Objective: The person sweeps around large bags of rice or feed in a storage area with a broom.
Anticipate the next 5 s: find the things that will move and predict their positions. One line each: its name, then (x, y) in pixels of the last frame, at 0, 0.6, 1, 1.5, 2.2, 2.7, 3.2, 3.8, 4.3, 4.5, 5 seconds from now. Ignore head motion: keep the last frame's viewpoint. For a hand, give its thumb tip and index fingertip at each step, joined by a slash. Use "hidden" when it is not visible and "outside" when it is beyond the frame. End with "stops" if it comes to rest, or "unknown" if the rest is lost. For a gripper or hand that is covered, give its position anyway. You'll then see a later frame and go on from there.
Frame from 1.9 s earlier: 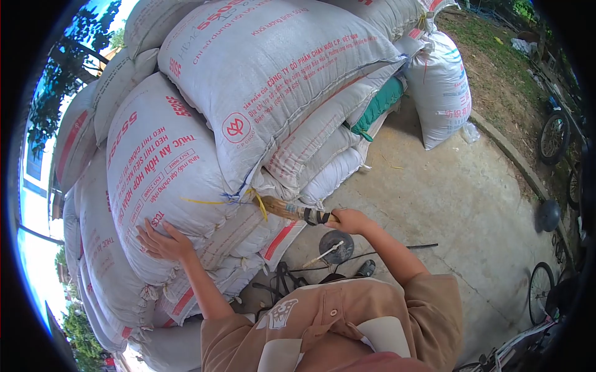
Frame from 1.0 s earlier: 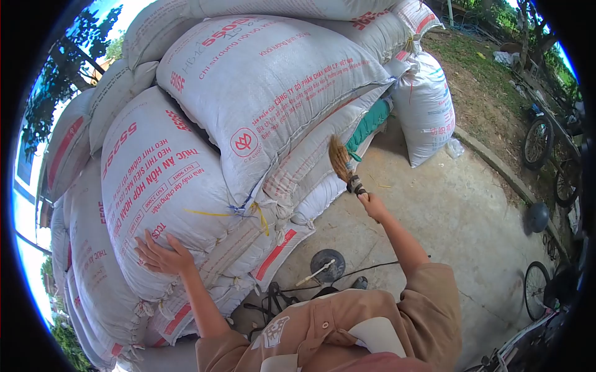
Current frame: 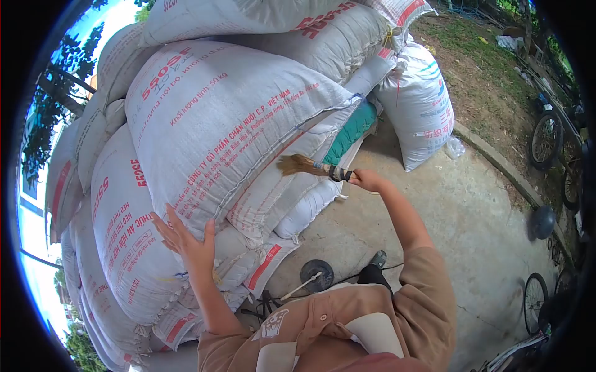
short straw broom with black-wrapped handle: (322, 169) (310, 189) (415, 146) (337, 154) (426, 96) (400, 84) (397, 95) (394, 103) (423, 69) (419, 78) (414, 54)
right hand: (350, 182)/(355, 177) (340, 197)/(340, 195) (414, 161)/(416, 169) (362, 167)/(364, 164) (424, 108)/(426, 114) (407, 94)/(404, 103) (405, 107)/(405, 114) (424, 105)/(423, 108) (448, 87)/(447, 84) (451, 92)/(445, 86) (435, 68)/(432, 75)

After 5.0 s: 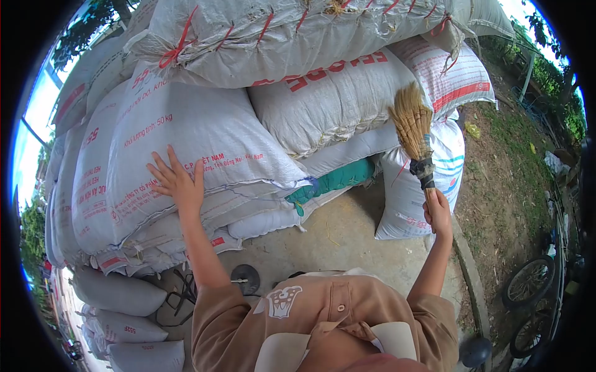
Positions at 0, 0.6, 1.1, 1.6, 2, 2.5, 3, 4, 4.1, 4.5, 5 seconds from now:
short straw broom with black-wrapped handle: (420, 158) (419, 152) (250, 197) (142, 81) (92, 173) (88, 144) (101, 114) (130, 278) (130, 276) (121, 236) (147, 296)
left hand: (199, 161)/(168, 148) (196, 167)/(164, 153) (113, 233)/(103, 229) (119, 231)/(110, 228) (120, 230)/(112, 228) (121, 230)/(113, 227) (120, 231)/(112, 228) (146, 279)/(145, 274) (150, 283)/(141, 275) (138, 258)/(120, 245) (161, 309)/(155, 306)
right hand: (431, 190)/(424, 193) (417, 190)/(404, 191) (286, 226)/(287, 212) (156, 103)/(157, 67) (85, 175)/(82, 152) (86, 147)/(94, 126) (106, 115)/(109, 101) (168, 297)/(147, 279) (171, 295)/(152, 282) (123, 163)/(119, 143) (108, 183)/(105, 166)

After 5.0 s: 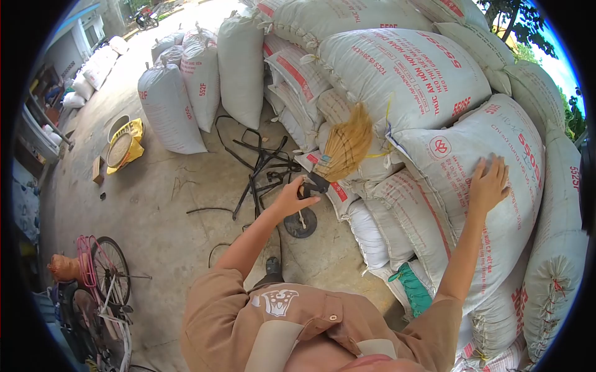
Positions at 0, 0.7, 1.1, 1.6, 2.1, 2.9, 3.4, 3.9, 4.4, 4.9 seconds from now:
short straw broom with black-wrapped handle: (325, 172) (336, 121) (304, 132) (293, 107) (305, 131) (297, 134) (338, 160) (337, 154) (277, 108) (348, 237)
left hand: (317, 199)/(309, 180) (330, 134)/(326, 134) (308, 142)/(306, 153) (296, 107)/(303, 120) (308, 131)/(310, 147) (299, 142)/(287, 148) (329, 165)/(324, 152) (326, 160)/(316, 152) (284, 108)/(277, 121) (336, 235)/(335, 222)

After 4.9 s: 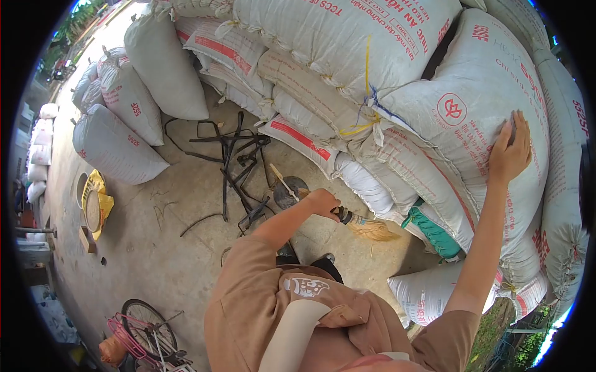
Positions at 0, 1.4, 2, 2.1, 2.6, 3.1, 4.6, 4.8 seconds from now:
short straw broom with black-wrapped handle: (352, 219) (255, 115) (238, 115) (232, 113) (272, 116) (308, 180) (404, 232) (425, 237)
left hand: (337, 222)/(331, 206) (256, 125)/(248, 136) (249, 123)/(246, 138) (240, 124)/(244, 136) (258, 122)/(251, 139) (299, 195)/(302, 205) (288, 238)/(283, 228) (271, 261)/(263, 251)
right hand: (509, 124)/(515, 110) (508, 123)/(514, 111) (509, 124)/(514, 112) (509, 124)/(516, 113) (509, 126)/(516, 116) (491, 199)/(502, 192) (393, 241)/(387, 246) (415, 238)/(408, 241)

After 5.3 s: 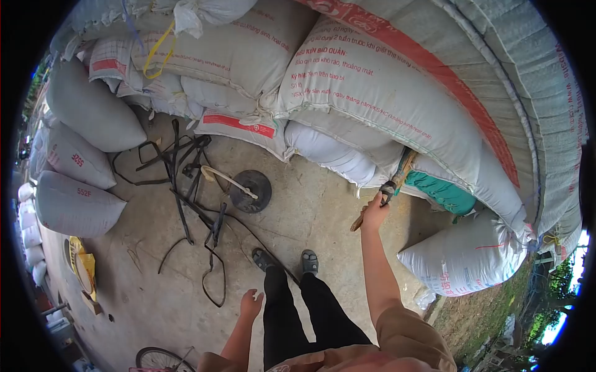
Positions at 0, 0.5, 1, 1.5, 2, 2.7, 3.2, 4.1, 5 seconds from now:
short straw broom with black-wrapped handle: (394, 182) (363, 181) (311, 202) (262, 178) (263, 133) (218, 159) (243, 121) (193, 97) (161, 127)
left hand: (264, 295)/(257, 291) (274, 282)/(270, 277) (284, 284)/(280, 279) (265, 302)/(260, 299) (234, 297)/(231, 295) (210, 292)/(209, 291) (207, 303)/(207, 304) (206, 274)/(206, 276) (180, 258)/(183, 260)
right hand: (370, 191)/(369, 198) (349, 196)/(353, 200) (322, 221)/(330, 212) (269, 192)/(278, 192) (256, 153)/(272, 152) (225, 171)/(238, 162) (237, 143)/(250, 139) (192, 119)/(206, 111) (165, 129)/(177, 125)

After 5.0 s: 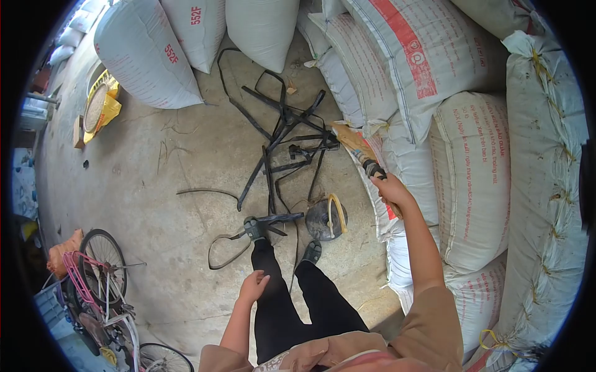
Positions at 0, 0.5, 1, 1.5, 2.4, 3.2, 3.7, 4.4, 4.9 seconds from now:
short straw broom with black-wrapped handle: (367, 160) (351, 132) (345, 97) (365, 101) (338, 53) (345, 55) (316, 128) outside outside
left hand: (268, 277)/(262, 273) (203, 230)/(200, 226) (175, 233)/(173, 230) (176, 219)/(174, 218) (191, 208)/(188, 210) (188, 197)/(185, 196) (185, 190)/(182, 189) (142, 148)/(139, 149) (124, 10)/(113, 2)
right hand: (374, 177)/(381, 181) (340, 143)/(345, 155) (328, 111)/(334, 120) (350, 98)/(343, 108) (327, 66)/(340, 69) (342, 74)/(356, 67) (308, 145)/(326, 149) outside outside

